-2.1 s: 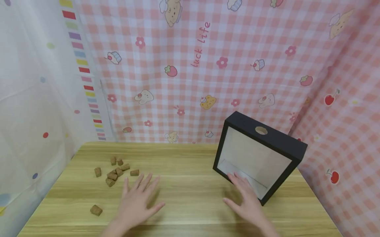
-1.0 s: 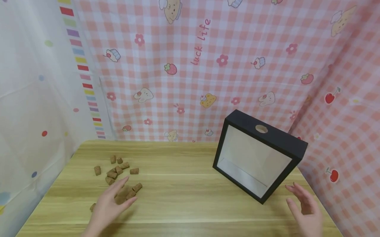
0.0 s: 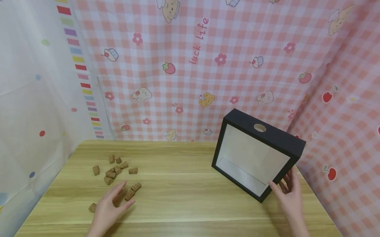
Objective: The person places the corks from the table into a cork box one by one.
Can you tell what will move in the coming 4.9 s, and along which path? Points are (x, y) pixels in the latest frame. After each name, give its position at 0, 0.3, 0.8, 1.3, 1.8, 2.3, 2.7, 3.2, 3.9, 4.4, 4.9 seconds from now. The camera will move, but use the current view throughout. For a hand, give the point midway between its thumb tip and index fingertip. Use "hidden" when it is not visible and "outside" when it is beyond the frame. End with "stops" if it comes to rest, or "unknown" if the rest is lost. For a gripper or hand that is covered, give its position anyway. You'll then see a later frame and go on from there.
black cork box with clear front: (256, 155) (255, 154) (235, 155) (222, 156) (222, 156) (207, 155) (196, 156) (190, 156) stops
brown cork: (129, 194) (129, 194) (129, 194) (129, 194) (129, 194) (129, 194) (129, 194) (126, 192) (128, 179) (135, 153) (162, 127)
left hand: (133, 187) (133, 188) (132, 187) (132, 188) (132, 188) (132, 190) (131, 190) (129, 187) (131, 176) (138, 151) (165, 127)
right hand: (275, 169) (270, 167) (254, 164) (246, 161) (253, 146) (238, 145) (227, 144) (222, 141) (220, 137) stops

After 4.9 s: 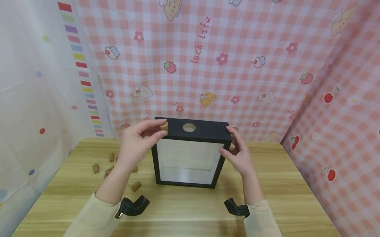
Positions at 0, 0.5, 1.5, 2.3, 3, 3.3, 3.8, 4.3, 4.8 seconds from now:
brown cork: (163, 126) (185, 118) (193, 125) (205, 173) stops
left hand: (166, 126) (187, 119) (195, 126) (147, 137) (112, 171) (98, 184) (92, 189) (93, 190) (95, 190)

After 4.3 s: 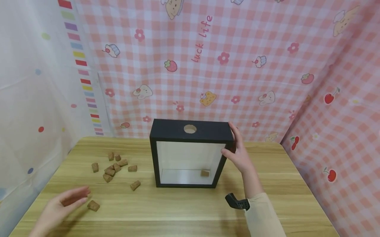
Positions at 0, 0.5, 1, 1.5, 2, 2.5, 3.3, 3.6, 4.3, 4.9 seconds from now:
brown cork: (93, 206) (93, 206) (93, 206) (93, 206) (94, 203) (110, 182) (139, 138) (154, 130) (185, 124) (190, 125)
left hand: (92, 189) (94, 190) (99, 196) (98, 199) (99, 197) (111, 177) (139, 137) (153, 128) (183, 122) (190, 122)

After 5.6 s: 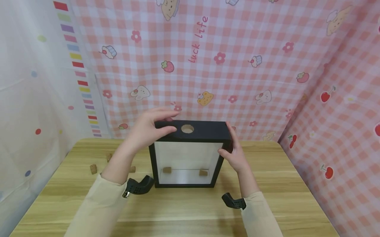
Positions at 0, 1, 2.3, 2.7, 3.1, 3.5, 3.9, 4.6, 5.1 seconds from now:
brown cork: (134, 186) (134, 186) (134, 186) (134, 185) (132, 181) (130, 163) (131, 139) (168, 122) (187, 124)
left hand: (177, 121) (143, 149) (138, 182) (137, 182) (135, 179) (131, 161) (129, 140) (166, 121) (185, 123)

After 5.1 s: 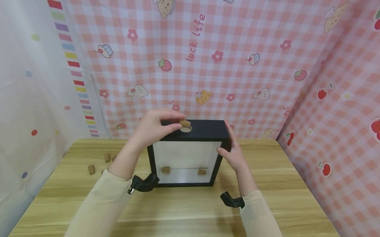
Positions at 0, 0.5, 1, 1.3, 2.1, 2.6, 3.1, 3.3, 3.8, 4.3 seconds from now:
brown cork: (185, 123) (187, 125) (187, 127) (202, 176) stops
left hand: (184, 122) (187, 122) (188, 124) (189, 124) (150, 127) (121, 144) (108, 163) (101, 165) (94, 162) (96, 163)

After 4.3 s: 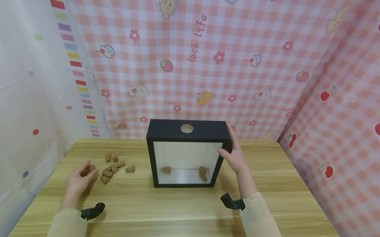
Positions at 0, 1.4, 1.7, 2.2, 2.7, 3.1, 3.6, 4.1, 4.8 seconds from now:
brown cork: (92, 169) (88, 173) (88, 173) (97, 157) (126, 133) (150, 119) (178, 117) (186, 120) (179, 171)
left hand: (97, 163) (93, 169) (93, 168) (101, 154) (127, 132) (151, 120) (179, 118) (188, 120) (187, 122)

